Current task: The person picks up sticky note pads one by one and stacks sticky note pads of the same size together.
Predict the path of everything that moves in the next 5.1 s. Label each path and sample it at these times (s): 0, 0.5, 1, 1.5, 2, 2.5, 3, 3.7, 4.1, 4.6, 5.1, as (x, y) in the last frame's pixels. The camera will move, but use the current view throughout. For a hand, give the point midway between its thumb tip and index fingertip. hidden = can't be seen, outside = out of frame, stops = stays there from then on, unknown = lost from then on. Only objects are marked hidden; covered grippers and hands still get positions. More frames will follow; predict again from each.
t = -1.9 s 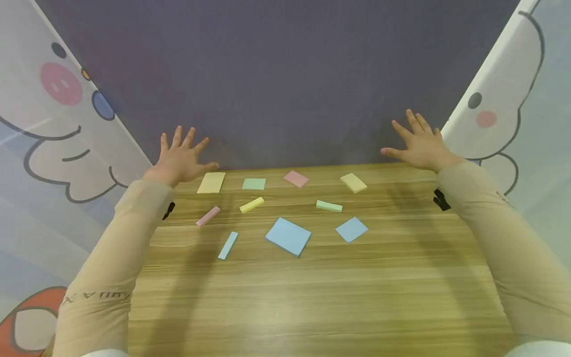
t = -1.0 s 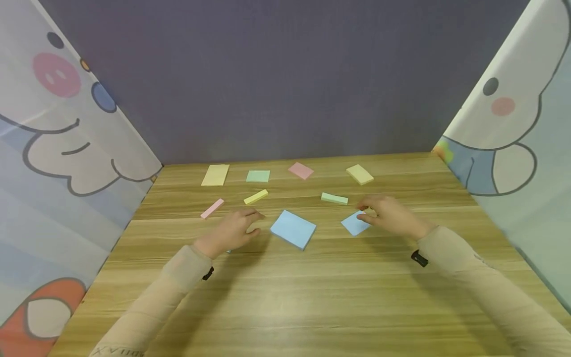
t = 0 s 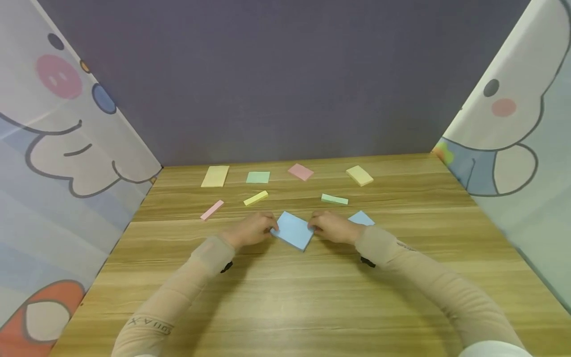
large blue sticky note pad: (293, 230) (293, 229) (294, 230) (293, 230) (294, 229) (295, 229) (295, 228) (289, 221) stops
right hand: (311, 234) (311, 229) (312, 229) (308, 242) (309, 239) (310, 241) (310, 239) (302, 230) (301, 228) (300, 228) (302, 220)

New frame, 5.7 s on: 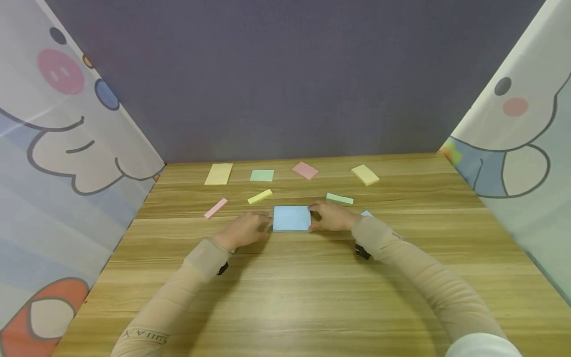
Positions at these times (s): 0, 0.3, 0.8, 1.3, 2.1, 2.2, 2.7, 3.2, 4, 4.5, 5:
left hand: (268, 231) (260, 222) (245, 191) (232, 171) (219, 168) (218, 169) (216, 172) (217, 177) (216, 173) (218, 175) (218, 179)

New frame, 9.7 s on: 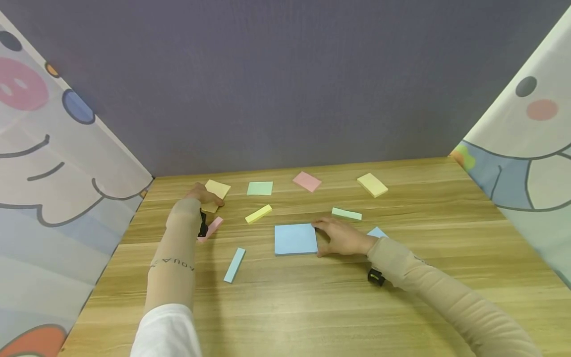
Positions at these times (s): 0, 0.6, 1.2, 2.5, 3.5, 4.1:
large yellow sticky note pad: (212, 195) (211, 195) (210, 192) (214, 184) (217, 171) hidden
left hand: (208, 197) (207, 198) (204, 193) (209, 183) (211, 169) unknown

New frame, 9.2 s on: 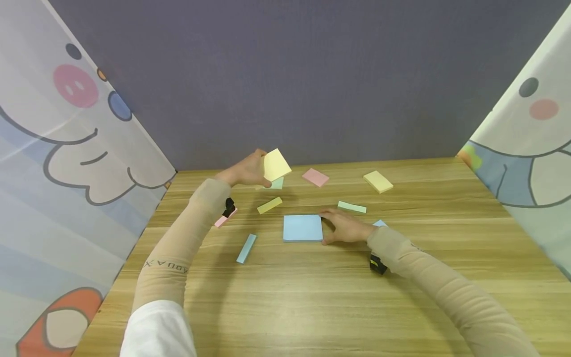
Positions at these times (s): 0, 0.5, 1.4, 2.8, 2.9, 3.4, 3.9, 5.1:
large yellow sticky note pad: (271, 170) (275, 171) (282, 182) (294, 200) (294, 202) (297, 210) (299, 216) (302, 225)
left hand: (265, 168) (270, 171) (279, 181) (292, 200) (292, 202) (296, 211) (299, 217) (302, 228)

